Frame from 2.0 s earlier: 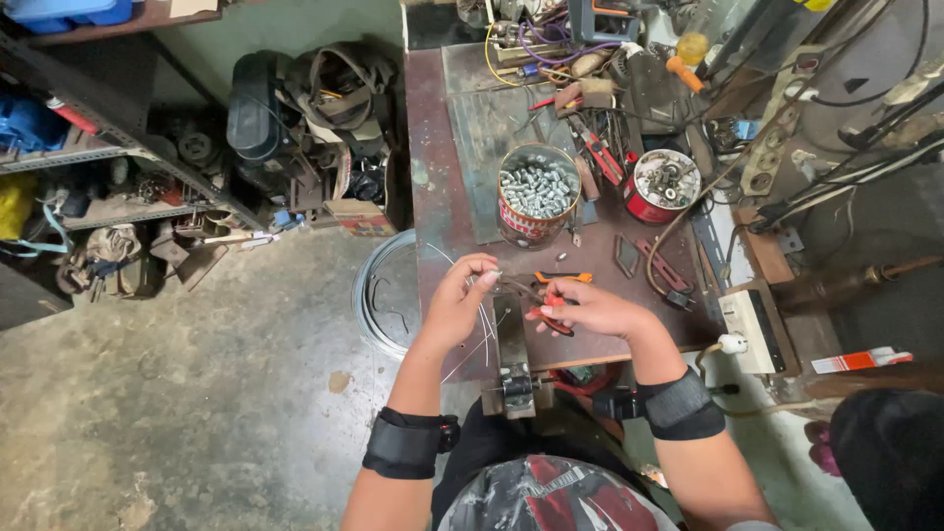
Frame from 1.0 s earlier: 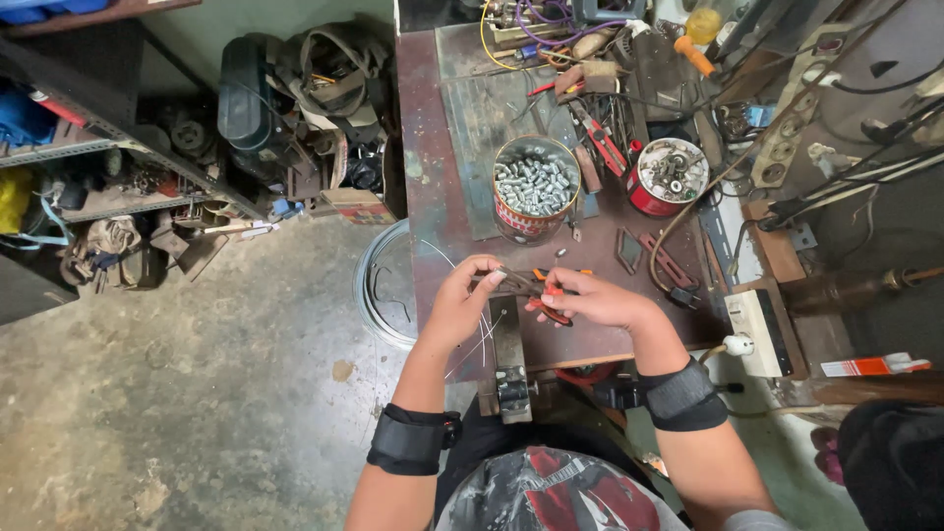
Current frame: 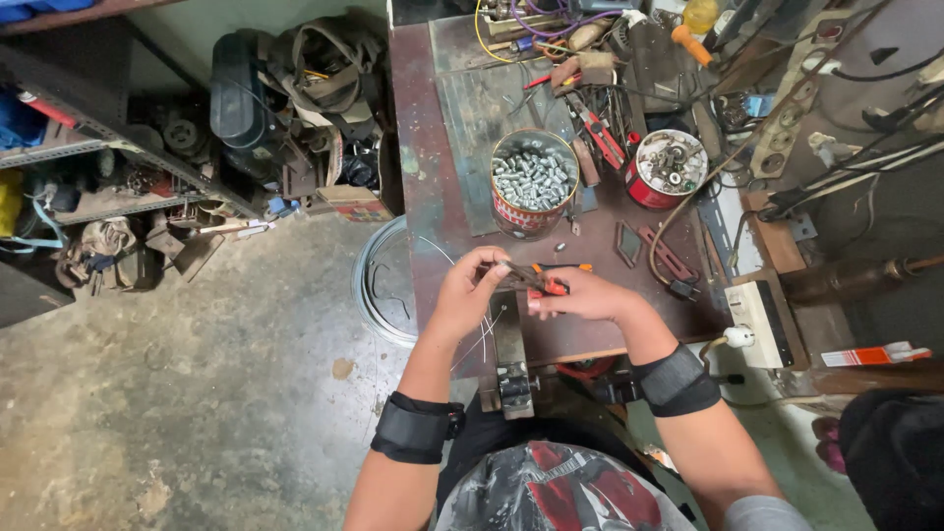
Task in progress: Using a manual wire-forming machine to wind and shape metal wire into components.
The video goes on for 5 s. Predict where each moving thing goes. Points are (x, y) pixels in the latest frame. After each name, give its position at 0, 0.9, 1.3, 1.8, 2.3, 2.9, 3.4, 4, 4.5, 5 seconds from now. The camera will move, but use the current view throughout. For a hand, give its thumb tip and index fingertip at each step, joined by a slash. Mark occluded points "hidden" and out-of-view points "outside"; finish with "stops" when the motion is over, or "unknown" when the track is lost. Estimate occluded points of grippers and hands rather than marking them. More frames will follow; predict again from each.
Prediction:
small silver wire coil: (504, 265) (508, 267) (507, 267) (510, 269) (509, 264) (490, 253) (496, 265) (500, 275) stops
left hand: (504, 269)/(505, 260) (508, 270)/(511, 261) (507, 270)/(510, 260) (511, 273)/(513, 263) (508, 267)/(512, 257) (484, 252)/(493, 239) (493, 262)/(497, 259) (506, 285)/(502, 270) stops
right hand: (533, 306)/(531, 305) (535, 298)/(532, 302) (527, 309)/(535, 308) (528, 318)/(540, 310) (528, 297)/(522, 291) (527, 299)/(532, 286) (526, 297)/(543, 300) (524, 303)/(537, 302) (526, 304)/(543, 297) (524, 305)/(539, 287)

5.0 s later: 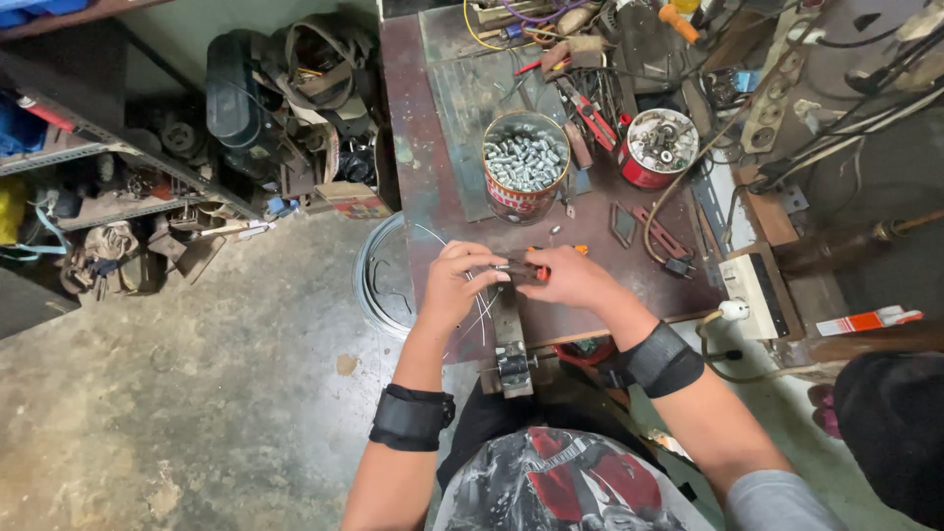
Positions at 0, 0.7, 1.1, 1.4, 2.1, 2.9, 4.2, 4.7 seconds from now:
red-handled pliers: (531, 274) (565, 292) stops
orange and black pliers: (543, 254) (543, 254) (543, 254) (543, 254) (524, 258) (527, 237) (525, 213) (529, 205)
thin wire strands: (481, 302) (480, 303) (480, 296) (478, 292) (465, 283) (470, 276) stops
small silver wire coil: (499, 267) (485, 265) (480, 249) (477, 245) (460, 238) (466, 224) stops
left hand: (502, 280)/(501, 261) (488, 271)/(487, 260) (480, 255)/(482, 241) (477, 251)/(482, 236) (462, 245)/(456, 224) (463, 224)/(469, 215) stops
right hand: (520, 294)/(534, 275) (572, 299)/(570, 289) (573, 310)/(564, 287) (572, 308)/(569, 289) (543, 286)/(540, 255) (546, 263)/(557, 249) (564, 230)/(551, 214) (567, 224)/(559, 208)

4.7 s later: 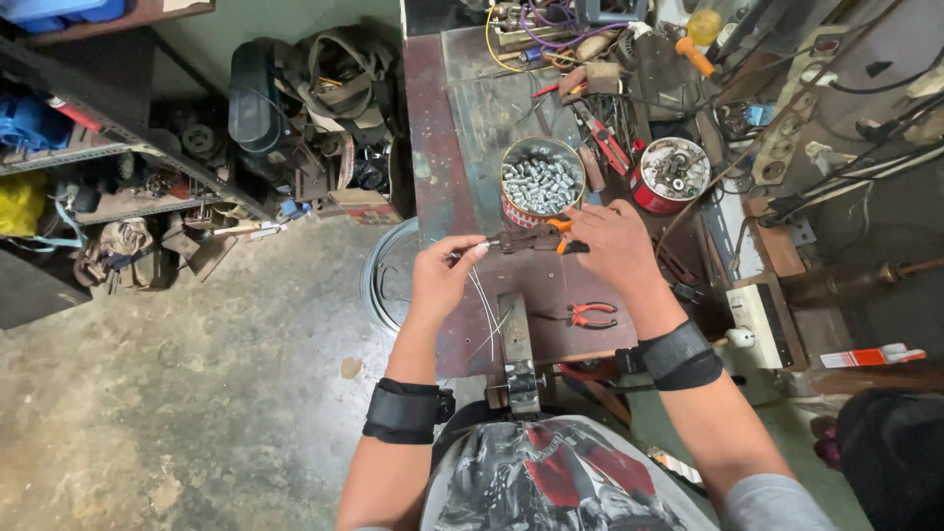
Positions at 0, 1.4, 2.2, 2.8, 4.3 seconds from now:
orange and black pliers: (547, 237) (550, 248) (553, 266) (553, 285) (544, 376)
thin wire strands: (482, 298) (485, 301) (485, 303) (482, 302) (446, 343)
small silver wire coil: (484, 245) (490, 255) (491, 251) (486, 248) (531, 276)
left hand: (482, 250)/(481, 240) (487, 259)/(489, 248) (488, 254)/(490, 243) (482, 254)/(485, 241) (507, 360)/(499, 352)
right hand: (581, 250)/(574, 235) (574, 260)/(570, 228) (574, 279)/(577, 256) (581, 307)/(574, 268) (522, 284)/(531, 269)

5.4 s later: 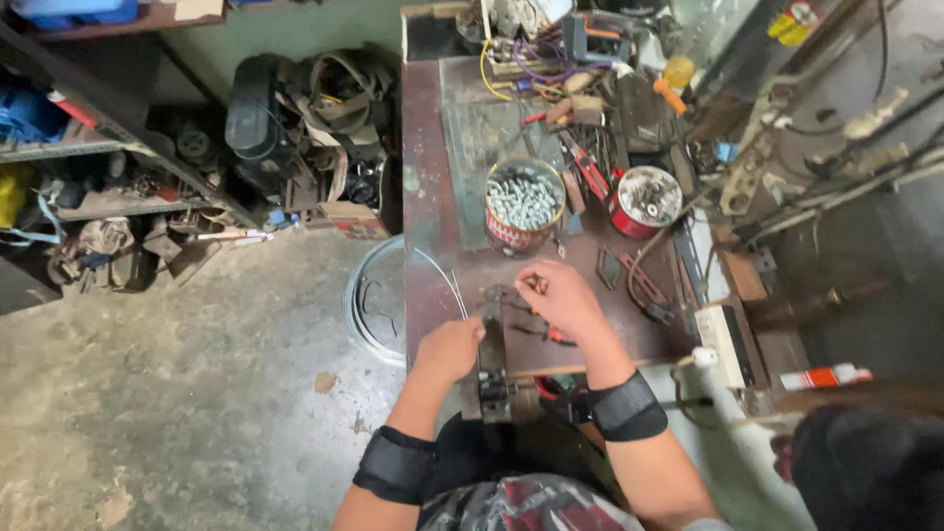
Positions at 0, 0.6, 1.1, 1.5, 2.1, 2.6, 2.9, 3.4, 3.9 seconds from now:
thin wire strands: (453, 285) (456, 262) (468, 244) stops
metal crank handle: hidden (526, 325) (534, 304) (531, 307) (528, 305) (522, 291) (519, 280) (523, 294) (529, 329)
right hand: (518, 287)/(522, 282) (531, 337)/(529, 325) (540, 315)/(538, 307) (534, 316)/(529, 305) (531, 309)/(532, 298) (527, 285)/(527, 276) (529, 275)/(523, 264) (530, 289)/(526, 281) (537, 341)/(541, 339)

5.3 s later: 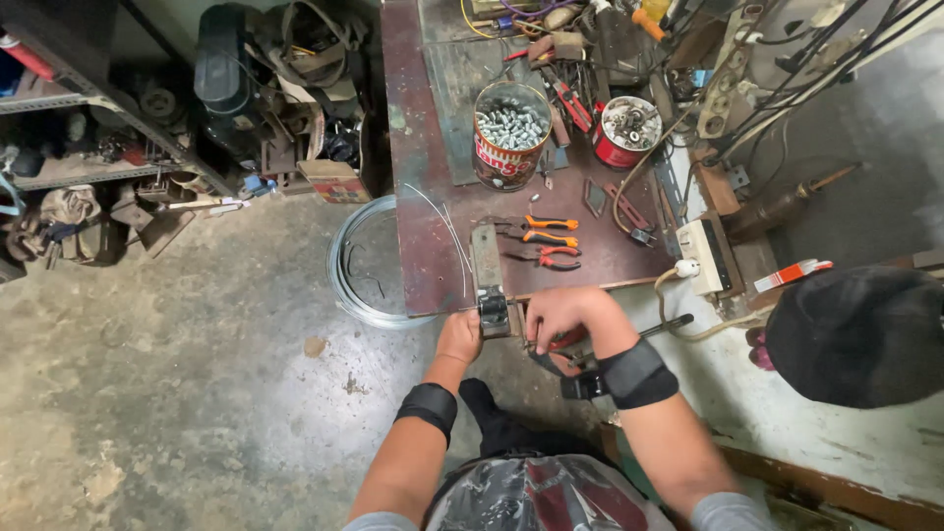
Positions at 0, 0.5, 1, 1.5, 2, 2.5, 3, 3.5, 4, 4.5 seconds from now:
metal crank handle: (522, 327) (508, 275) (518, 328) (509, 281) (515, 295) (517, 317) (510, 274) (522, 310) (517, 321) (508, 274)
left hand: (476, 309)/(476, 323) (474, 311)/(478, 317) (473, 310)/(475, 317) (474, 312)/(476, 315) (470, 308)/(479, 307) stops
right hand: (544, 352)/(534, 340) (522, 262)/(518, 250) (536, 363)/(532, 345) (513, 270)/(519, 267) (532, 299)/(526, 285) (536, 355)/(525, 334) (521, 264)/(516, 252) (540, 324)/(531, 314) (527, 346)/(528, 329) (516, 265)/(513, 253)

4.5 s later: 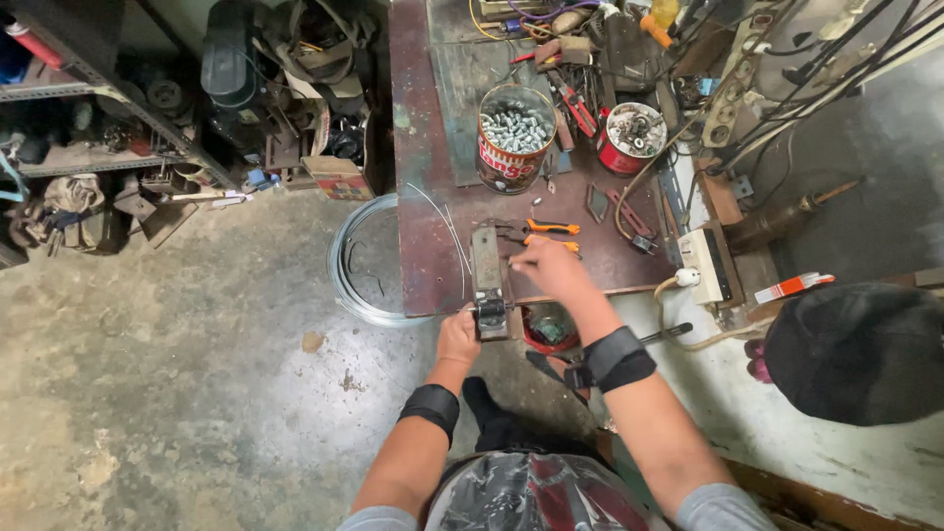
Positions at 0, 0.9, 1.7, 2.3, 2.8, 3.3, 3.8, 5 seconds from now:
metal crank handle: (509, 279) (510, 279) (510, 276) (517, 288) (518, 308) (513, 279) (522, 321) (518, 304)
right hand: (517, 270)/(514, 258) (525, 272)/(522, 266) (521, 261)/(515, 255) (534, 290)/(529, 283) (528, 316)/(520, 310) (528, 273)/(522, 264) (540, 352)/(529, 337) (529, 309)/(528, 295)

